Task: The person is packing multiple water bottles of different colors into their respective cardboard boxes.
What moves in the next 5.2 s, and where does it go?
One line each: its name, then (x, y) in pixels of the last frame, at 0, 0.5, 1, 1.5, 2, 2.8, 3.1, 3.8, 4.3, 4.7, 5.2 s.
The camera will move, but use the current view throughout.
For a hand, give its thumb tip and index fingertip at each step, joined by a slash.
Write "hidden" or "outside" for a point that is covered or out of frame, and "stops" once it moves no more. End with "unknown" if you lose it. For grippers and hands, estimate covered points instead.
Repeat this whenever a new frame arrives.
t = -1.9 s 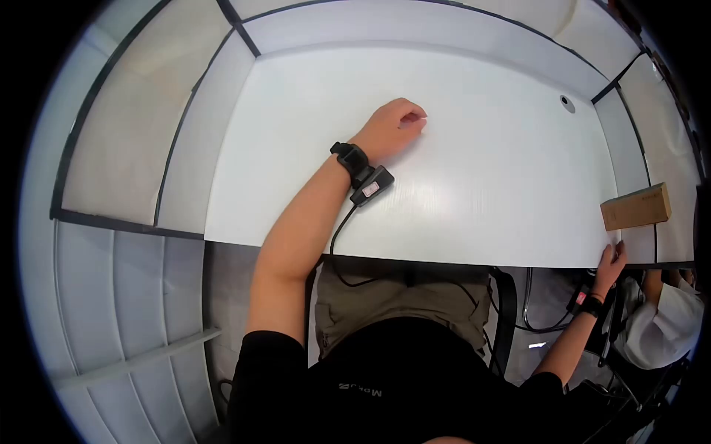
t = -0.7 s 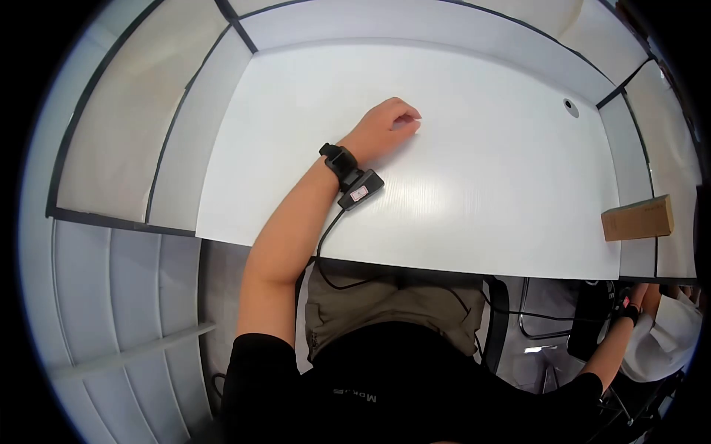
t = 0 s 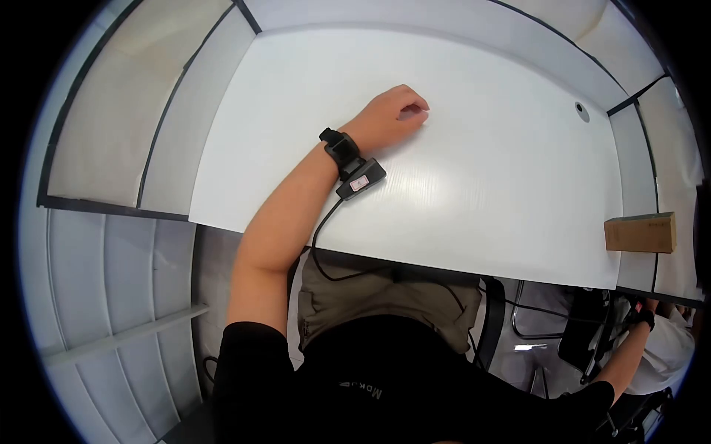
white water bottle with gray cap: hidden (630, 312) (615, 379) (525, 139) (373, 73) (456, 63) (499, 65) (487, 52) (477, 47) stops
brown and green cardboard box: hidden (645, 318) (642, 337) (488, 118) (376, 68) (375, 52) (408, 68) (411, 72) (401, 65) (408, 69) (415, 62)
left hand: (424, 117)/(424, 112) (421, 117)/(423, 113) (422, 117)/(424, 111) (438, 121)/(450, 98) (347, 48)/(401, 50) (354, 49)/(400, 57) (401, 74)/(403, 71) (391, 73)/(401, 72) (396, 72)/(399, 63) (394, 71)/(394, 67) (430, 101)/(395, 46)
right hand: (647, 279)/(653, 274) (639, 313)/(641, 306) (592, 397)/(614, 358) (564, 184)/(541, 170) (437, 99)/(410, 102) (488, 106)/(451, 96) (482, 96)/(489, 84) (473, 94)/(492, 81) (500, 94)/(530, 73) (454, 118)/(470, 83) (454, 106)/(447, 91)

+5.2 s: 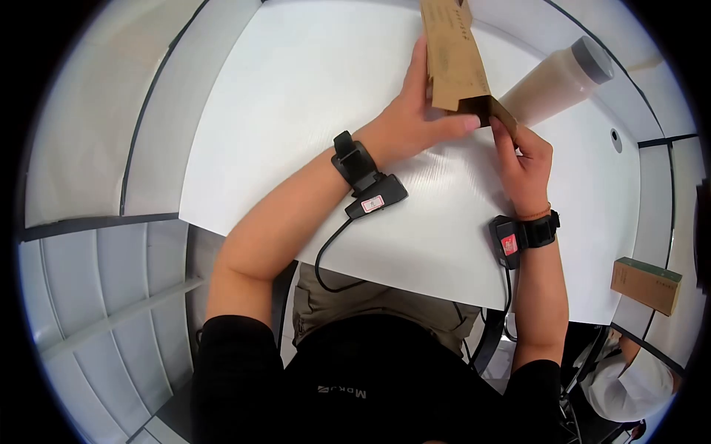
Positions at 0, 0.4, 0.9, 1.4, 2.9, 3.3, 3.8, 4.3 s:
brown and green cardboard box: (460, 64) (456, 62) (461, 63) (461, 63) (477, 58) (486, 63) (480, 66) (477, 69)
left hand: (475, 124)/(436, 39) (455, 103)/(468, 71) (440, 66)/(453, 62) (424, 53)/(446, 61) (455, 98)/(452, 107) (460, 110)/(457, 116) (460, 131)/(461, 128) (464, 119)/(460, 120)
right hand: (495, 125)/(490, 105) (494, 121)/(485, 112) (498, 124)/(482, 122) (527, 114)/(499, 110) (486, 125)/(508, 89) (495, 120)/(484, 113) (493, 115)/(484, 128) (480, 136)/(476, 125)

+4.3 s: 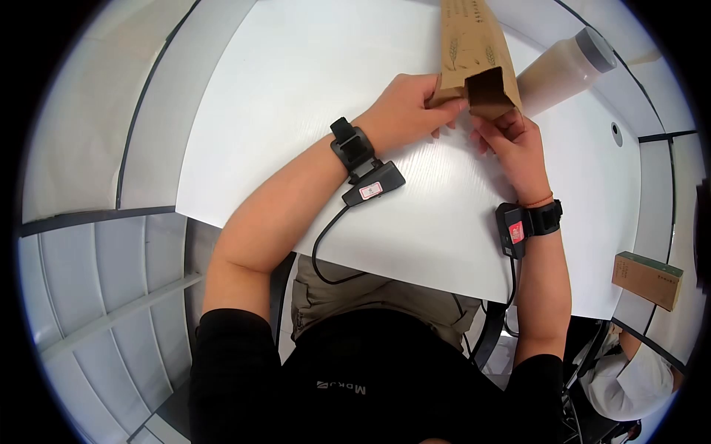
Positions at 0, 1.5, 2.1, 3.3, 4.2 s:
white water bottle with gray cap: (563, 71) (563, 71) (563, 71) (501, 74) (498, 96)
brown and green cardboard box: (475, 58) (476, 58) (439, 60) (366, 24) (379, 30)
left hand: (462, 107)/(459, 108) (462, 97)/(473, 89) (415, 38)/(435, 34) (335, 5)/(366, 6) (417, 37)/(407, 27)
right hand: (479, 125)/(475, 114) (495, 113)/(486, 110) (498, 123)/(494, 117) (513, 109)/(538, 80) (493, 114)/(511, 78)

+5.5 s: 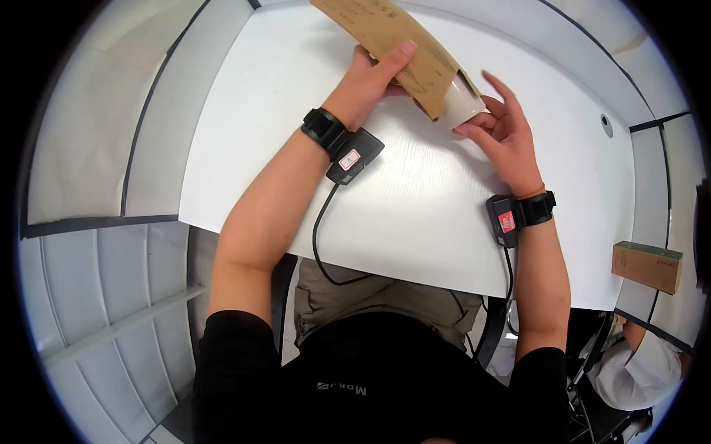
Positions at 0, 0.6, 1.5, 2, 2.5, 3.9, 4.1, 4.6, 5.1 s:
brown and green cardboard box: (400, 47) (438, 68) (439, 58) (439, 56) (444, 59) (451, 57) (447, 57) stops
left hand: (408, 43)/(403, 40) (452, 80)/(447, 84) (443, 111)/(429, 48) (456, 123)/(422, 46) (434, 101)/(419, 56) (450, 125)/(452, 59) (451, 111)/(436, 55) (442, 102)/(430, 51) (452, 109)/(416, 52)
right hand: (462, 127)/(472, 83) (464, 118)/(475, 73) (469, 126)/(474, 74) (466, 124)/(475, 76) (486, 123)/(477, 76) (472, 117)/(480, 76) (471, 121)/(478, 77) (466, 125)/(471, 75) (467, 127)/(471, 78)

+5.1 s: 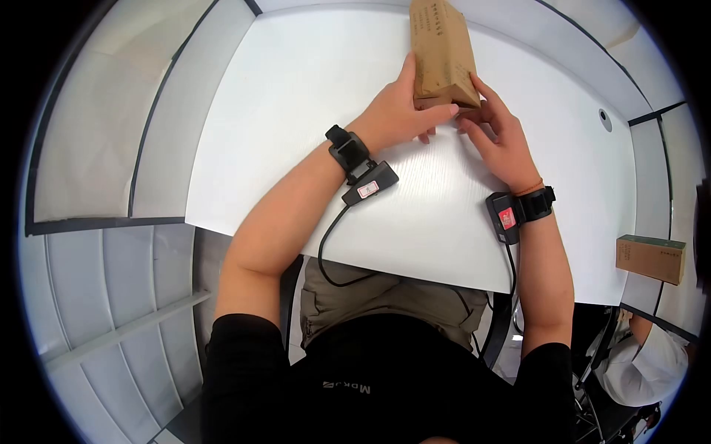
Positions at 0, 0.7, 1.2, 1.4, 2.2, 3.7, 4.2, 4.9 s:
brown and green cardboard box: (443, 53) (445, 54) (441, 56) (458, 63) (491, 55) (496, 69) stops
left hand: (452, 107)/(415, 53) (458, 95)/(411, 60) (445, 75)/(424, 93) (448, 95)/(428, 94) (447, 96)/(439, 67) (483, 104)/outside (521, 69)/(523, 19) (520, 64)/(524, 6)
right hand: (467, 125)/(469, 77) (467, 124)/(471, 77) (461, 122)/(465, 78) (481, 103)/(484, 74) (491, 107)/(500, 75) (569, 77)/(559, 35) (557, 23)/(534, 8) (559, 35)/outside

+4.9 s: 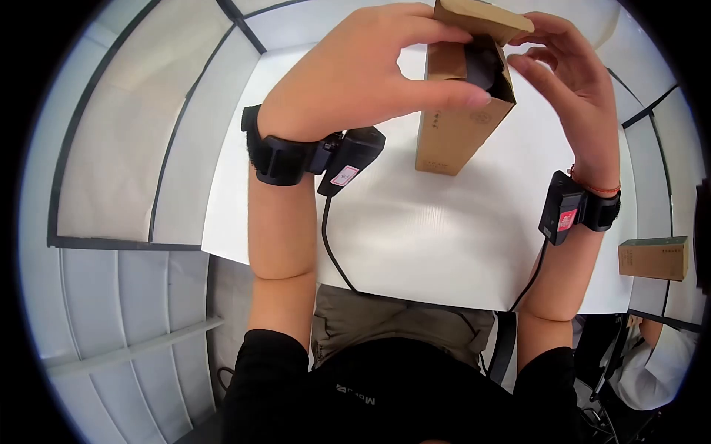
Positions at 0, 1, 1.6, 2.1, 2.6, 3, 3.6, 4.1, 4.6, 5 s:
brown and green cardboard box: (464, 100) (464, 102) (464, 106) (464, 106) (442, 101) (579, 190) (644, 289) (649, 273) stops
left hand: (479, 97)/(484, 37) (477, 77)/(468, 38) (489, 70)/(471, 59) (491, 97)/(464, 29) (426, 130)/(425, 112) (415, 123)/(416, 120) stops
right hand: (522, 57)/(515, 21) (517, 83)/(492, 54) (507, 85)/(486, 66) (508, 88)/(498, 35) (433, 175)/(453, 127) (528, 236)/(541, 207) (611, 298)/(622, 291) (619, 281)/(628, 275) (622, 288)/(632, 282) (631, 327)/(636, 333)

